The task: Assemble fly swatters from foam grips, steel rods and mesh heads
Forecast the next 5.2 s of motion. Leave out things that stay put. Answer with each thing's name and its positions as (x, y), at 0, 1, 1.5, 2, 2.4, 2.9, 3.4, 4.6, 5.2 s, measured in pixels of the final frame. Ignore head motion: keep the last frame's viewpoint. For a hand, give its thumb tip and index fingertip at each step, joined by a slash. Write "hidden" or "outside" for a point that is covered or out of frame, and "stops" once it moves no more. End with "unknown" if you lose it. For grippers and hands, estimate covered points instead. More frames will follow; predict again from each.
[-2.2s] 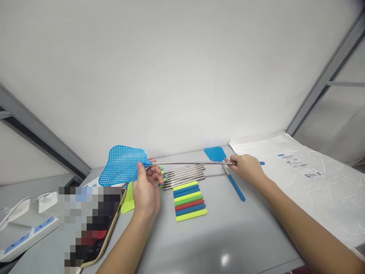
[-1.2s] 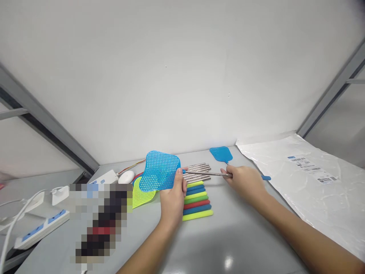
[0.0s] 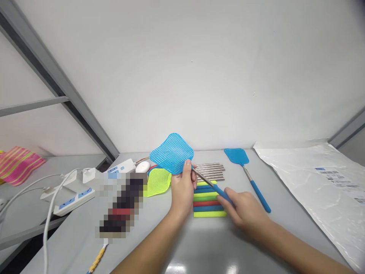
blue fly swatter: (197, 173) (253, 164) (248, 172) (248, 172) (246, 175) stops
lime mesh swatter head: (157, 183) (157, 183) (157, 183) (157, 183) (157, 183) (146, 182) (151, 179) (161, 231) (161, 231)
lime foam grip: (210, 214) (210, 214) (210, 214) (210, 214) (210, 214) (210, 214) (210, 214) (215, 208) (206, 202)
left hand: (190, 161)/(195, 169) (225, 184)/(227, 186) (234, 208)/(238, 210) (212, 184)/(214, 184) (196, 186)/(197, 181) (173, 182)/(173, 176) (173, 176)/(174, 179) (197, 206)/(192, 204) (202, 203)/(192, 210)
right hand: (219, 198)/(228, 207) (262, 173)/(264, 177) (253, 176)/(255, 179) (248, 175)/(256, 177) (220, 199)/(219, 192) (218, 201)/(218, 199) (218, 204)/(218, 205) (218, 214)/(212, 210) (215, 167)/(216, 172)

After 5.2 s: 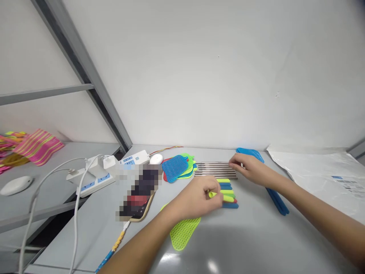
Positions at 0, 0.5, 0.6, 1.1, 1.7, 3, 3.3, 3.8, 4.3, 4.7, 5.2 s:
lime foam grip: (223, 197) (226, 210) (222, 205) (208, 185) (214, 192) (216, 188) (231, 188) (261, 188) (257, 188) (259, 188) (256, 202)
steel rod: hidden hidden hidden (237, 146) (239, 156) (226, 161) (256, 166) (279, 167) (270, 173) (275, 170) (271, 175)
left hand: (221, 197)/(212, 203) (224, 199)/(218, 202) (223, 192)/(215, 193) (214, 174)/(214, 183) (226, 186)/(223, 192) (223, 184)/(221, 191) (246, 189)/(249, 193) (260, 240)/(269, 240) (257, 240)/(265, 241) (256, 238)/(266, 240) (258, 218)/(246, 224)
right hand: (231, 165)/(231, 169) (196, 164)/(197, 165) (198, 162)/(199, 164) (238, 128)/(240, 123) (278, 103)/(266, 127) (230, 138)/(223, 149) (257, 150)/(249, 167) (281, 155)/(281, 175) (269, 162)/(267, 180) (277, 159)/(274, 177) (274, 157)/(278, 173)

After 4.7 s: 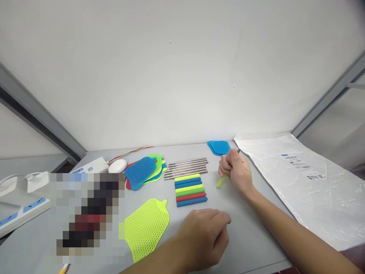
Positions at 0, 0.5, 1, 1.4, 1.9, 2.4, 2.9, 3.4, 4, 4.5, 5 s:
lime mesh swatter head: (145, 227) (145, 227) (145, 227) (145, 227) (145, 227) (145, 227) (145, 227) (145, 227) (145, 227) (145, 227) (146, 237)
lime foam grip: (222, 180) (223, 192) (216, 182) (217, 186) (218, 191) (219, 195) (211, 212) (202, 194) (203, 184) (206, 189) hidden
steel rod: (233, 161) (231, 165) (224, 153) (221, 155) (224, 156) (215, 160) (192, 181) (187, 173) (186, 169) (190, 187) (189, 190)
left hand: (221, 231)/(229, 229) (222, 210)/(212, 219) (214, 202)/(206, 216) (218, 208)/(205, 222) (217, 212)/(208, 225) (214, 209)/(203, 227) (192, 175)/(201, 185) (189, 171)/(196, 178) (187, 165)/(196, 170) (163, 211)/(162, 203) (162, 208)/(163, 212)
right hand: (233, 149)/(233, 167) (233, 148)/(237, 162) (223, 155)/(215, 166) (218, 162)/(214, 175) (220, 165)/(217, 178) (216, 165)/(216, 182) (197, 190)/(206, 207) (194, 190)/(188, 186) (199, 184)/(196, 181) (199, 192)/(203, 195) (203, 183)/(196, 184)

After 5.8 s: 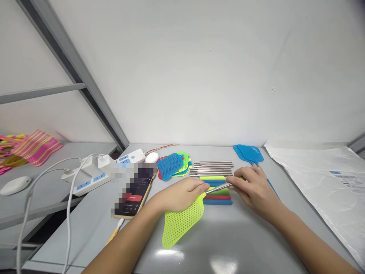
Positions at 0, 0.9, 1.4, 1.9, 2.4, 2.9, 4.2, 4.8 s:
lime mesh swatter head: (182, 217) (186, 176) (180, 162) (184, 159) (185, 158) (169, 151) (174, 145) (187, 149)
lime foam grip: hidden hidden hidden (230, 200) (227, 196) (225, 191) (221, 195) (234, 210)
steel rod: (220, 188) (225, 174) (217, 178) (215, 184) (216, 183) (200, 173) (203, 175) (214, 182)
left hand: (210, 184)/(200, 197) (160, 143)/(171, 147) (185, 162)/(198, 158) (197, 163)/(204, 161) (200, 166)/(209, 167) (180, 155)/(190, 157) (197, 166)/(209, 170) (200, 168)/(213, 165)
right hand: (234, 184)/(227, 181) (239, 176)/(234, 174) (229, 186)/(225, 180) (225, 193)/(218, 193) (226, 193)/(219, 193) (223, 194)/(218, 198) (218, 193)/(217, 206) (222, 190)/(218, 206)

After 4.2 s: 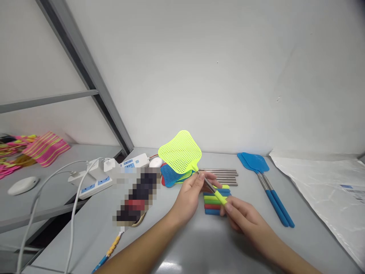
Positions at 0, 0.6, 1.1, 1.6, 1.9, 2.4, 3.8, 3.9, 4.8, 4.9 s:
lime mesh swatter head: (181, 152) (193, 158) (190, 160) (206, 172) (206, 174) (204, 170) (191, 155) (202, 163) (205, 168) (208, 171)
lime foam grip: (226, 206) (240, 223) (246, 233) (256, 255) (258, 253) (256, 252) (257, 260) (260, 259) (265, 258) (266, 258)
steel rod: (208, 183) (220, 192) (218, 196) (231, 216) (232, 214) (230, 211) (234, 221) (233, 217) (236, 214) (237, 215)
left hand: (203, 174)/(215, 179) (205, 176)/(218, 174) (200, 174)/(214, 176) (212, 184)/(226, 188) (214, 185)/(225, 188) (216, 183)/(226, 190) (197, 164)/(206, 169) (210, 172)/(220, 178) (217, 184)/(230, 188) (220, 187)/(232, 192)
right hand: (224, 203)/(223, 217) (228, 201)/(224, 218) (224, 204)/(233, 223) (225, 205)/(224, 225) (225, 200)/(234, 229) (223, 200)/(230, 224) (221, 205)/(231, 229) (224, 203)/(227, 221) (223, 198)/(226, 213) (223, 198)/(226, 211)

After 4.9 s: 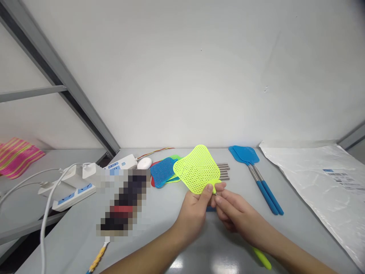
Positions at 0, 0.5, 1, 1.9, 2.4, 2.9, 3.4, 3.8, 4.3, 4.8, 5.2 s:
lime mesh swatter head: (197, 169) (182, 158) (184, 154) (180, 155) (177, 148) (194, 163) (193, 162) (184, 156) (188, 156) (197, 167) (193, 163)
lime foam grip: (258, 253) hidden hidden hidden (251, 240) (266, 256) (265, 257) (272, 260) (273, 262) (274, 262) (272, 254)
steel rod: (228, 212) (212, 194) (216, 190) (214, 193) (213, 193) (231, 212) (230, 212) (224, 203) (228, 206) (230, 209) (229, 203)
left hand: (210, 184)/(223, 188) (194, 170)/(207, 172) (210, 182)/(222, 185) (204, 179)/(213, 177) (199, 174)/(210, 175) (215, 190)/(223, 186) (212, 186)/(219, 184) (206, 181)/(211, 179) (213, 188)/(219, 187) (209, 182)/(217, 182) (212, 184)/(216, 184)
right hand: (214, 195)/(217, 209) (214, 197)/(217, 217) (215, 194)/(223, 216) (215, 196)/(224, 218) (217, 201)/(217, 217) (220, 194)/(220, 214) (217, 194)/(224, 216) (216, 196)/(228, 217) (218, 199)/(231, 220) (217, 198)/(229, 218) (217, 193)/(231, 214)

